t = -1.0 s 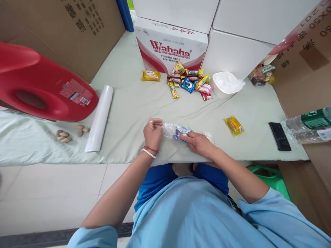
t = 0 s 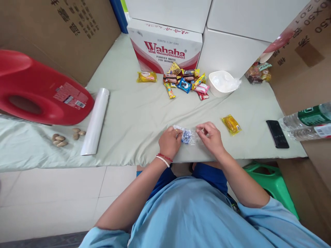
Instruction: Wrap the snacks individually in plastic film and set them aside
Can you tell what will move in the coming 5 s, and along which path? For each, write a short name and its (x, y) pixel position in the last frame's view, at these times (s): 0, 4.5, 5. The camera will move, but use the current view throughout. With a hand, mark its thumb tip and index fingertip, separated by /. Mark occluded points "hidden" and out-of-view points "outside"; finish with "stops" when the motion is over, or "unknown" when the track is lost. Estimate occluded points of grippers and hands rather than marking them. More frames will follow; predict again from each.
clear plastic film sheet: (189, 136) (267, 81) (267, 81)
blue snack packet: (186, 136) (267, 81) (267, 81)

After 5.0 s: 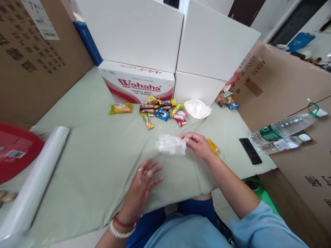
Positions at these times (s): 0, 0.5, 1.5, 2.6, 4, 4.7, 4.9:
clear plastic film sheet: (171, 144) (172, 166) (172, 176) (174, 171) (179, 192) (177, 202) (171, 205)
left hand: (152, 166)/(152, 160) (165, 167)/(161, 169) (160, 180)/(159, 178) (157, 186)/(151, 175) (155, 179)/(153, 179) (164, 178)/(164, 175) (170, 166)/(166, 164)
right hand: (186, 139)/(184, 142) (181, 166)/(180, 159) (178, 168)/(180, 170) (191, 166)/(192, 165) (190, 162)/(187, 152) (190, 164)/(187, 167) (182, 168)/(179, 170)

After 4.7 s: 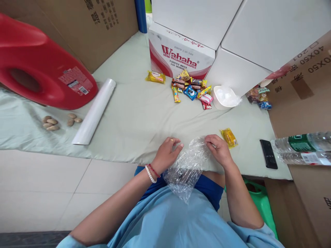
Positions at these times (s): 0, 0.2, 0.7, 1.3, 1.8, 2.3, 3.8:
clear plastic film sheet: (186, 169) (182, 169) (191, 152) (179, 131) (177, 140) (181, 139) (175, 135)
blue cookie packet: (191, 92) (191, 92) (191, 92) (191, 92) (191, 92) (191, 92) (188, 111)
left hand: (182, 145)/(181, 144) (189, 138)/(184, 137) (188, 149)/(175, 143) (175, 129)/(173, 131) (161, 124)/(157, 124) (170, 132)/(171, 123) (165, 129)/(163, 116)
right hand: (207, 143)/(203, 144) (200, 142)/(197, 143) (202, 129)/(206, 129) (184, 136)/(186, 136) (202, 133)/(204, 135) (201, 134)/(203, 139) (187, 116)/(185, 110)

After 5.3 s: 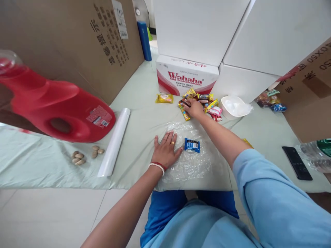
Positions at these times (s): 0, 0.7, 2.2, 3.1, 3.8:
clear plastic film sheet: (190, 153) (190, 153) (190, 153) (192, 154) (189, 139)
brown chocolate snack bar: (185, 103) (191, 142) (191, 144) stops
left hand: (182, 148)/(177, 135) (181, 147)/(177, 135) (179, 145)/(176, 134) (167, 181)/(171, 178) (147, 122)/(145, 119)
right hand: (184, 108)/(185, 104) (192, 150)/(188, 138) (196, 151)/(190, 142) (217, 174)/(213, 175) (210, 137)/(209, 140)

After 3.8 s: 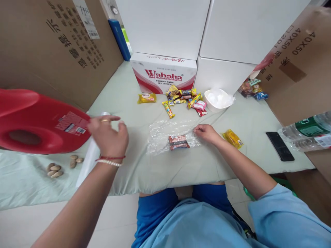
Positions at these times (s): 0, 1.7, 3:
clear plastic film sheet: (174, 136) (169, 144) (185, 141)
brown chocolate snack bar: (178, 141) (173, 143) (186, 145)
right hand: (194, 132)/(194, 134) (181, 147)/(173, 150) (190, 146)/(190, 147)

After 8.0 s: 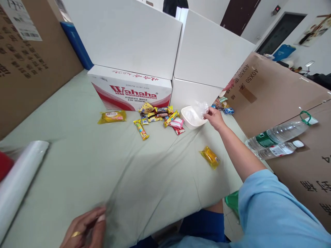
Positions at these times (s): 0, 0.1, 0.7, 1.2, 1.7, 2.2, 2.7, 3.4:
clear plastic film sheet: (199, 111) (197, 118) (160, 181) (138, 198) (161, 193) (156, 211) (163, 202) (165, 195)
crumpled plastic film piece: (202, 110) (200, 117) (207, 124) (196, 118) (200, 123) stops
right hand: (203, 115)/(207, 115) (201, 125)/(202, 125) (206, 130)/(208, 131) (191, 122)/(189, 126) (173, 185)/(176, 182) (174, 196)/(176, 192) (181, 191)/(179, 186) (185, 168)/(187, 158)

